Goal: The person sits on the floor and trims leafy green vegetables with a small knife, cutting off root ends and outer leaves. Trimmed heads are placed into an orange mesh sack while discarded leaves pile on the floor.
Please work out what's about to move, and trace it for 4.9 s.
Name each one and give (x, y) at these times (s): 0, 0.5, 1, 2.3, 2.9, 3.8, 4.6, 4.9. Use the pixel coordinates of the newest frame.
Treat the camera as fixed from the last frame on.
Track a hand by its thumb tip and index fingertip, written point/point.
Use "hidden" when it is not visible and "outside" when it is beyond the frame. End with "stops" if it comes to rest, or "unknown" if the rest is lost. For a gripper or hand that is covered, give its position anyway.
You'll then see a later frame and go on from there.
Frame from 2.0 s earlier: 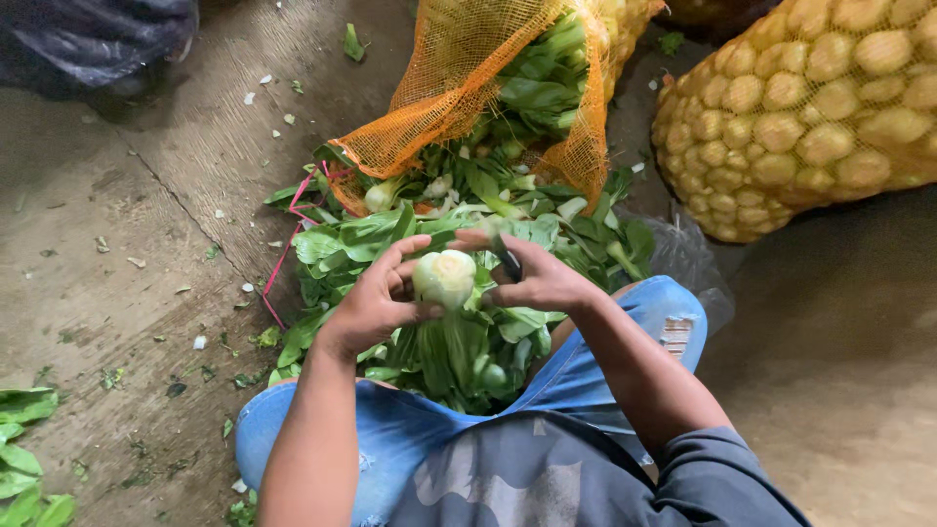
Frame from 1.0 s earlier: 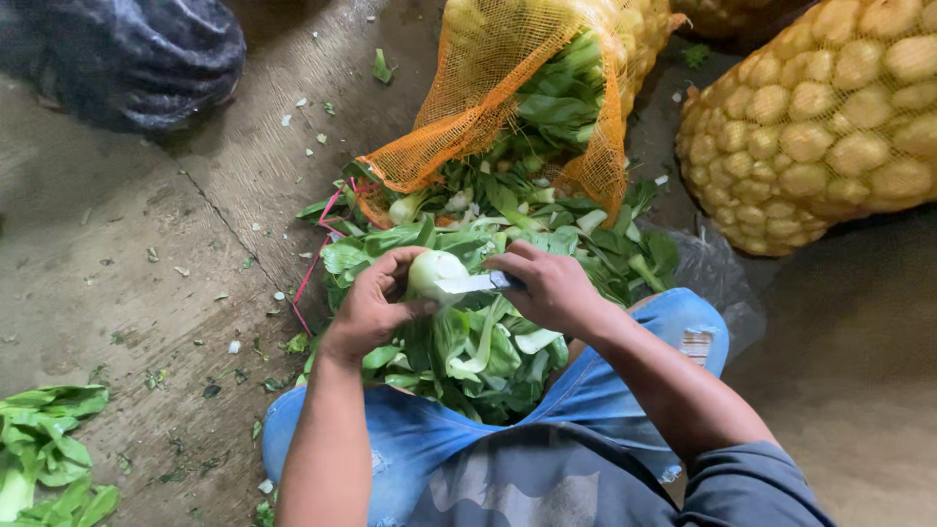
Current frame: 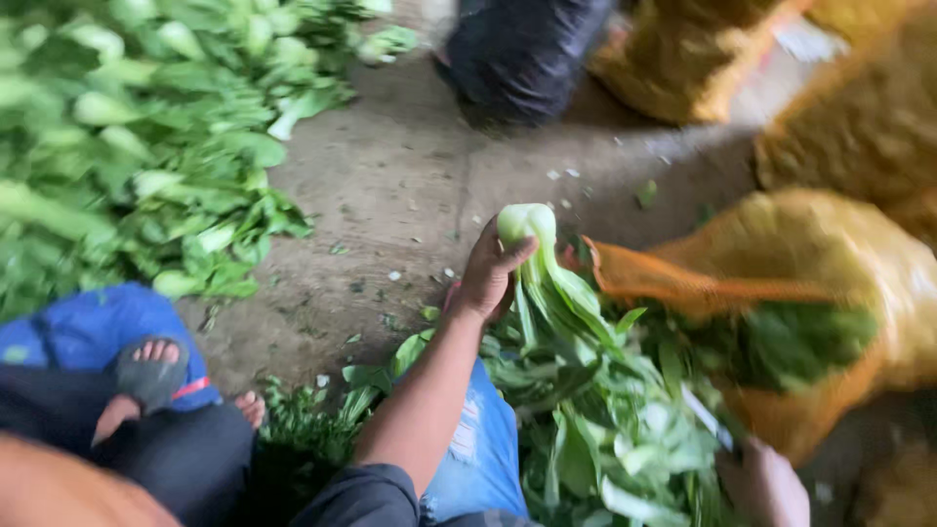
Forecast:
small black-handled knife: (709, 420) (693, 424) (668, 355) (653, 343) (640, 406) (657, 413) (664, 400) (636, 387)
bok choy head: (542, 263) (351, 297) hidden hidden hidden hidden hidden hidden
bok choy head: hidden hidden hidden (613, 357) (593, 352) (599, 369) (598, 371) (602, 384)
left hand: (536, 240)/(535, 211) (293, 273)/(302, 272) (443, 227)/(427, 201) (605, 392)/(617, 352) (601, 378)/(603, 341) (607, 405)/(608, 349) (603, 405)/(604, 348) (602, 417)/(608, 360)
right hand: (708, 441)/(726, 433) (681, 441)/(700, 431) (673, 363)/(680, 367) (619, 387)/(632, 346) (631, 424)/(641, 392) (642, 402)/(637, 401) (632, 398)/(644, 380) (613, 388)/(625, 369)

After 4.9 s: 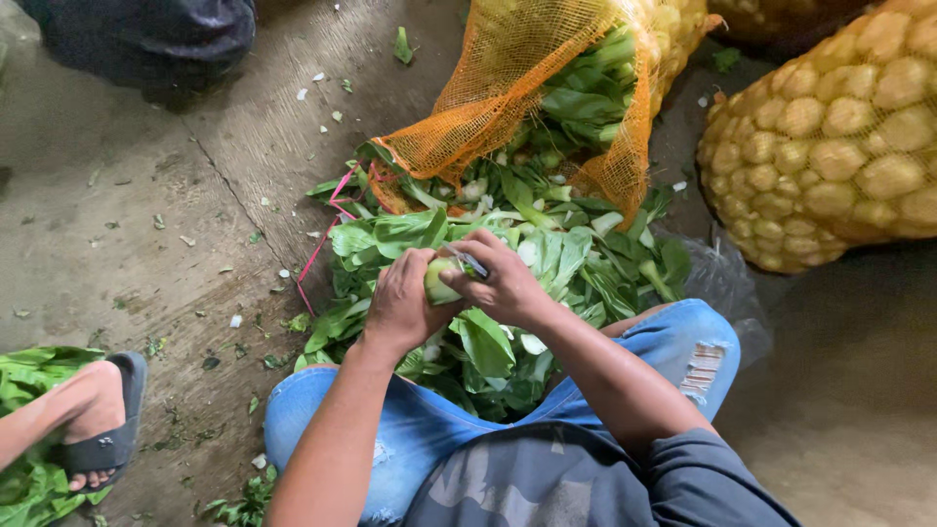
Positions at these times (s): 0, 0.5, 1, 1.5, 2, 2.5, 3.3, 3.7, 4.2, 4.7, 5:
small black-handled knife: (468, 261) (468, 272) (486, 239) (490, 247) (462, 288) (453, 282) (485, 259) (529, 249) (456, 247) (468, 240) (388, 239)
bok choy head: (444, 280) (438, 277) (438, 280) (429, 269) (430, 273) (436, 280) (421, 282) (364, 271) (401, 254) (405, 265) (336, 240)
left hand: (468, 303)/(434, 255) (448, 293)/(427, 250) (452, 298)/(432, 259) (447, 286)/(411, 245) (452, 293)/(426, 253) (460, 300)/(432, 258) (430, 289)/(428, 262) (319, 228)/(365, 214) (372, 233)/(356, 210) (292, 226)/(285, 224) (277, 236)/(308, 232)
right hand: (451, 279)/(450, 252) (439, 294)/(439, 253) (451, 269)/(461, 271) (483, 273)/(485, 267) (485, 295)/(477, 276) (473, 295)/(467, 280) (468, 273)/(454, 242) (504, 266)/(516, 249) (441, 276)/(432, 237) (442, 278)/(438, 252) (377, 267)/(364, 226)

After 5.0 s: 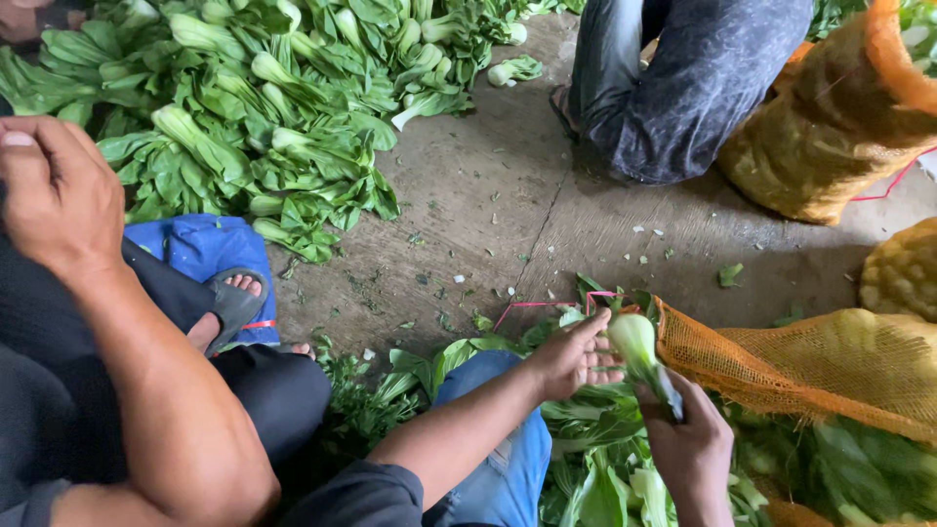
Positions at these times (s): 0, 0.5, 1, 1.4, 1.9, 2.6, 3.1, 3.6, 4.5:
small black-handled knife: (669, 392) (712, 470) (778, 518) (722, 419) (751, 344) (799, 418) (852, 501) outside (676, 501)
bok choy head: (637, 353) (456, 315) hidden hidden hidden hidden hidden hidden hidden
bunch of small bok choy: hidden hidden hidden hidden hidden hidden (805, 470) (675, 461) (678, 483)
open orange mesh sack of greens: (813, 403) (813, 403) (813, 403) (813, 403) (886, 435) (860, 448) stops
left hand: (597, 307)/(604, 322) (460, 275)/(460, 279) unknown
right hand: (640, 396)/(662, 368) (673, 434)/(688, 422) (753, 504)/(757, 505) (722, 433)/(725, 430) (740, 365)/(759, 349) (711, 419)/(717, 404) (796, 492)/(798, 479) outside outside/(703, 501)

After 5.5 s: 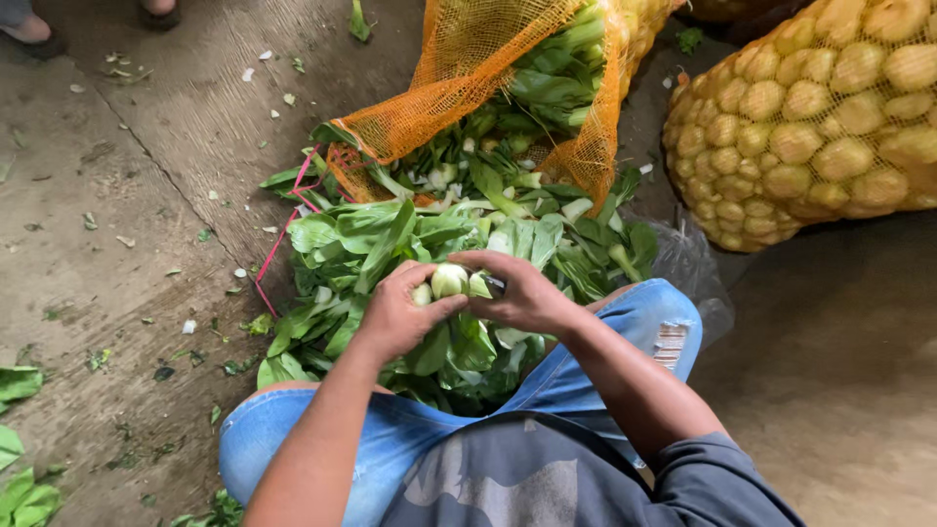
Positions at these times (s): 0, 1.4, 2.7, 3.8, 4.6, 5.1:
small black-handled knife: (495, 283) (472, 255) (440, 281) (495, 235) (490, 224) (496, 249)
bunch of small bok choy: (449, 288) (438, 279) (423, 320) (248, 388) (131, 268) (364, 290)
left hand: (462, 303)/(449, 275) (441, 293)/(428, 257) (428, 298)/(440, 283) (165, 384)/(188, 375) (94, 270)/(37, 216) (377, 293)/(340, 265)
right hand: (468, 307)/(454, 259) (449, 282)/(449, 261) (464, 290)/(448, 265) (474, 246)/(478, 220) (481, 238)/(483, 217) (497, 261)/(501, 245)

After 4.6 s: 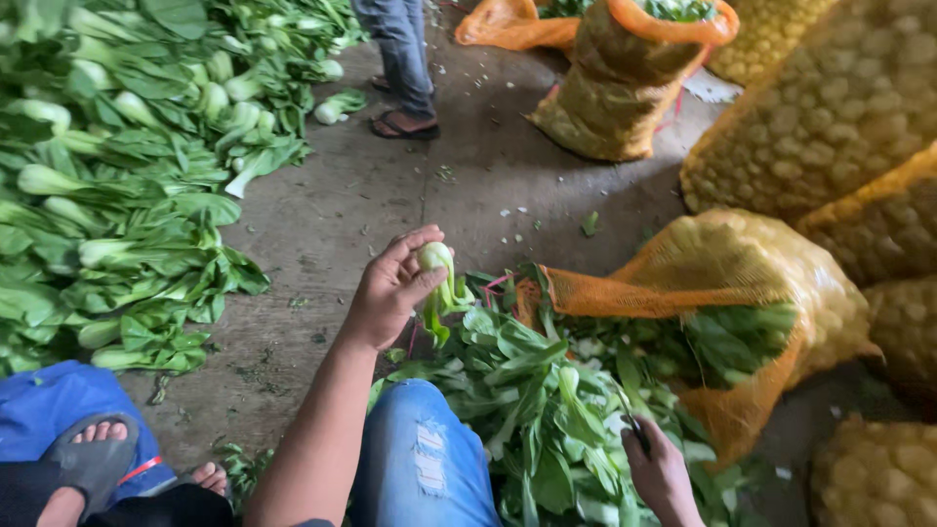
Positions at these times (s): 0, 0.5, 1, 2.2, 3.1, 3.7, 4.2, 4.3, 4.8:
small black-handled knife: (634, 422) (631, 444) (694, 387) (703, 412) (622, 485) (591, 472) (585, 484) (579, 488) (626, 484)
bunch of small bok choy: (438, 281) (531, 392) (571, 397) stops
leafy bok choy head: hidden hidden hidden (641, 424) (555, 428) (587, 447) (575, 471) (576, 472) (585, 467)
left hand: (438, 270)/(437, 233) (544, 399)/(530, 363) (576, 448)/(572, 415) (573, 422)/(571, 415) (548, 430)/(535, 375) (580, 474)/(589, 420) (577, 494)/(580, 443) (575, 497)/(582, 446) (587, 474)/(579, 431)
right hand: (621, 427)/(630, 412) (628, 453)/(637, 444) (685, 403)/(691, 402) (693, 447)/(669, 431) (600, 495)/(604, 472) (614, 492)/(614, 444) (597, 502)/(594, 459) (596, 500)/(593, 462) (603, 495)/(615, 444)

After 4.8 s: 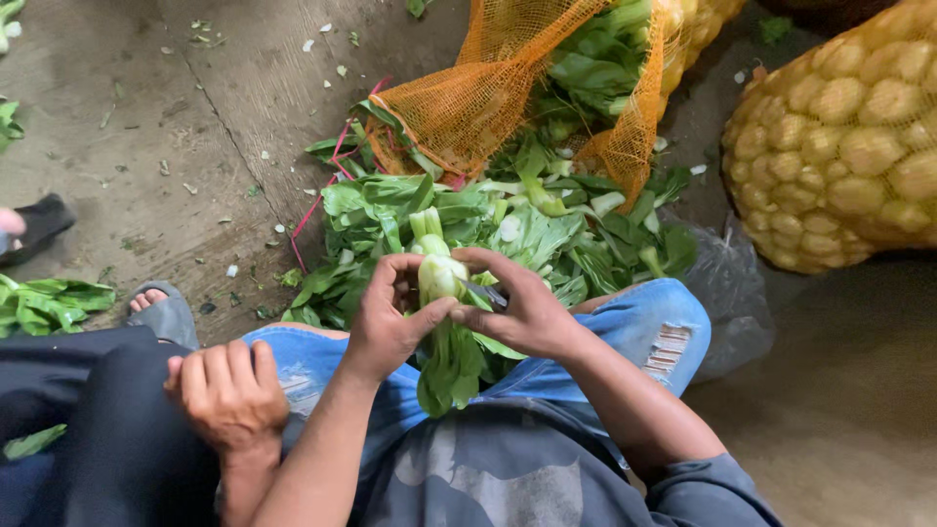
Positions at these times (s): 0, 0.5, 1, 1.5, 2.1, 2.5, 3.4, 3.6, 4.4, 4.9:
small black-handled knife: (485, 294) (477, 266) (481, 286) (466, 295) (500, 268) (548, 236) (550, 219) (551, 210) (532, 230) (533, 219)
leafy bok choy head: (442, 300) (438, 299) (423, 306) (434, 311) (423, 311) (440, 289) (74, 78) hidden hidden hidden
bok choy head: hidden hidden hidden hidden hidden (502, 272) (411, 285) (411, 285) (405, 282) (359, 193)
left hand: (447, 305)/(428, 267) (441, 300)/(430, 264) (411, 294)/(434, 267) (425, 305)/(450, 283) (432, 320)/(440, 281) (464, 253)/(469, 242) outside/(70, 48) outside (414, 252)/(370, 248) (375, 203)/(336, 155)
right hand: (466, 317)/(461, 261) (473, 283)/(460, 255) (500, 298)/(479, 262) (495, 305)/(467, 269) (507, 287)/(498, 261) (507, 273)/(498, 244) (522, 232)/(525, 209) (522, 225)/(525, 204) (512, 243)/(519, 219) (515, 236)/(523, 212)

